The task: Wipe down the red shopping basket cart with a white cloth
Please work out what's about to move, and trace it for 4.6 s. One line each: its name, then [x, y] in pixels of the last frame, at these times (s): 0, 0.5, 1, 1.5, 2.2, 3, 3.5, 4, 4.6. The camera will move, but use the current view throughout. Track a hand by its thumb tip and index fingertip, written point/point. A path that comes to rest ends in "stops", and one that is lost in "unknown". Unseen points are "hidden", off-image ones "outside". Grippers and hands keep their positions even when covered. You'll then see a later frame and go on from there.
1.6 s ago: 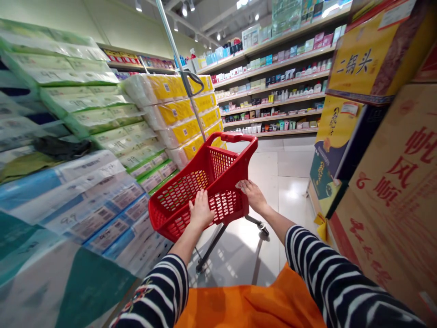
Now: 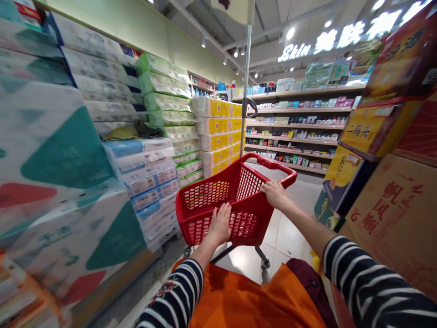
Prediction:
red shopping basket cart: [231, 200] [233, 199] [233, 196] [235, 196] [249, 193] [245, 194] [242, 193] [241, 191] [239, 191]
small white cloth: [264, 187] [237, 198] [227, 202] [237, 199] [241, 201] [249, 201] [252, 210] stops
left hand: [227, 228]/[230, 206] [223, 223]/[223, 204] [217, 226]/[215, 206] [217, 229]/[213, 208] [223, 233]/[219, 211] [223, 234]/[223, 213] [221, 231]/[224, 211] [227, 233]/[230, 212] [220, 231]/[220, 210]
right hand: [266, 190]/[263, 190] [240, 200]/[235, 197] [229, 206]/[224, 204] [239, 202]/[235, 200] [247, 208]/[239, 198] [248, 206]/[243, 202] [253, 215]/[248, 216] [252, 216]/[248, 214] [253, 215]/[249, 211]

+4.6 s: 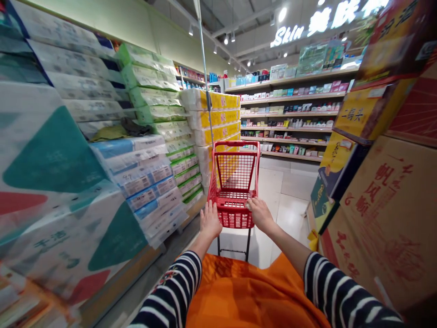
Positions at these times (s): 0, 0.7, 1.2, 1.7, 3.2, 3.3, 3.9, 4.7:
small white cloth: [249, 202] [245, 201] [246, 201] [235, 204] [218, 219] [217, 217] [216, 213] [235, 224]
left hand: [218, 224]/[217, 203] [221, 225]/[219, 205] [218, 225]/[218, 205] [216, 224]/[218, 206] [210, 237]/[212, 218] [210, 235]/[212, 217] [219, 226]/[222, 221] [223, 244]/[222, 226]
right hand: [249, 206]/[245, 202] [246, 205]/[242, 198] [247, 207]/[243, 199] [239, 211]/[233, 202] [221, 229]/[215, 223] [220, 229]/[213, 225] [223, 226]/[212, 222] [239, 234]/[232, 231]

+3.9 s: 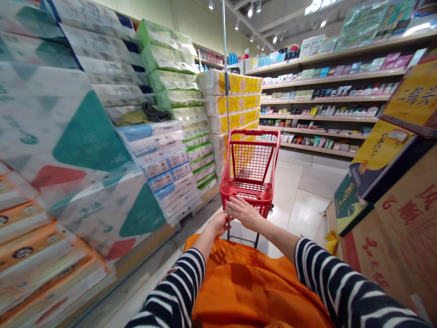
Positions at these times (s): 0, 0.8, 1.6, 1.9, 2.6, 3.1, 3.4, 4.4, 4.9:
red shopping basket cart: [249, 175] [251, 175] [252, 173] [253, 174] [256, 173] [260, 173] [260, 173] [265, 175] [256, 174]
small white cloth: [229, 201] [248, 214] [245, 206] [253, 217] [226, 192] [226, 193] [236, 199] [283, 197] [281, 195]
left hand: [232, 214]/[234, 210] [234, 231]/[235, 215] [237, 231]/[236, 215] [237, 231]/[237, 214] [226, 225]/[224, 208] [224, 221]/[223, 204] [227, 203]/[228, 189] [253, 210]/[260, 198] [248, 213]/[254, 198]
right hand: [235, 214]/[225, 209] [251, 224]/[245, 221] [255, 218]/[244, 215] [259, 228]/[250, 224] [230, 209]/[222, 204] [231, 210]/[223, 205] [240, 211]/[232, 205] [283, 201]/[279, 193] [280, 197]/[278, 192]

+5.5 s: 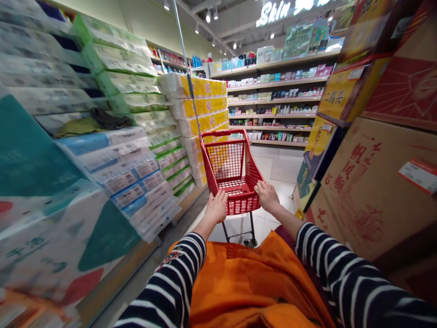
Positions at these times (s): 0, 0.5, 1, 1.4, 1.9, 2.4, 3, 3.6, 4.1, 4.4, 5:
red shopping basket cart: [231, 173] [230, 173] [231, 177] [228, 177] [225, 176] [219, 174] [217, 175] [218, 178] stops
small white cloth: [257, 187] [247, 190] [271, 185] [246, 195] [263, 186] [258, 189] [256, 187] [254, 182] [238, 181] [211, 180] [189, 176]
left hand: [223, 209]/[228, 194] [221, 211]/[226, 195] [240, 214]/[243, 196] [234, 205]/[238, 193] [238, 202]/[241, 186] [228, 198]/[231, 181] [218, 197]/[220, 180] [207, 192]/[208, 175] [206, 195]/[205, 177] [197, 195]/[197, 177] [183, 186]/[181, 170]
right hand: [256, 188]/[256, 183] [247, 192]/[245, 186] [271, 187]/[268, 182] [249, 198]/[243, 191] [263, 188]/[258, 187] [260, 193]/[255, 188] [259, 191]/[255, 183] [257, 186]/[254, 178] [240, 184]/[238, 177] [216, 187]/[211, 176] [193, 182]/[188, 172]

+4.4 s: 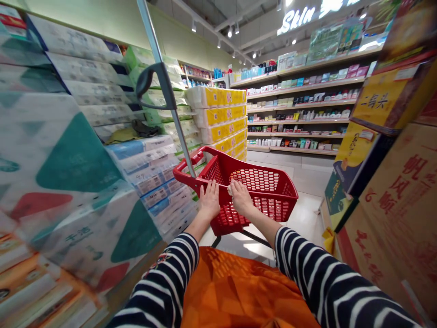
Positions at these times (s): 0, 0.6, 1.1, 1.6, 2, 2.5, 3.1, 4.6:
small white cloth: [231, 189] [210, 182] [231, 188] [258, 191] [272, 192] [269, 191] [253, 190] [196, 181]
left hand: [216, 203]/[217, 184] [204, 192]/[203, 177] [209, 195]/[211, 180] [226, 201]/[229, 185] [235, 202]/[237, 187] [244, 204]/[247, 190] [232, 201]/[234, 186] [197, 214]/[193, 197]
right hand: [236, 196]/[231, 184] [213, 189]/[209, 179] [235, 195]/[229, 184] [260, 195]/[256, 186] [276, 196]/[272, 187] [272, 194]/[269, 186] [258, 196]/[254, 186] [203, 197]/[194, 194]

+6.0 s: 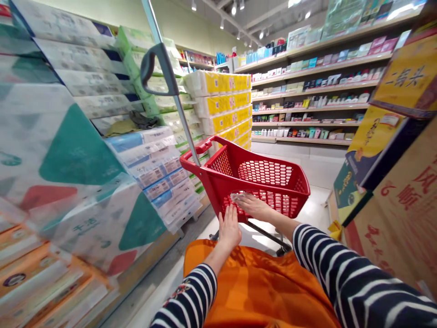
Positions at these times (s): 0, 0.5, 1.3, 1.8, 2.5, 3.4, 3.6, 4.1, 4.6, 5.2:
small white cloth: [236, 198] [255, 195] [281, 196] [284, 198] [254, 183] [244, 195] [227, 177] [218, 185] [206, 167] [253, 177]
left hand: [237, 228]/[235, 206] [251, 233]/[251, 211] [268, 233]/[269, 212] [272, 233]/[273, 212] [255, 220]/[254, 202] [237, 211]/[236, 194] [229, 205]/[228, 188] [218, 208]/[217, 191] [214, 205]/[212, 187] [224, 185]/[226, 171]
right hand: [245, 207]/[233, 201] [264, 209]/[253, 202] [290, 208]/[280, 199] [289, 211]/[280, 202] [262, 197]/[252, 190] [249, 203]/[240, 198] [237, 188]/[228, 184] [224, 194]/[216, 190] [213, 183]/[206, 177] [254, 182]/[250, 174]

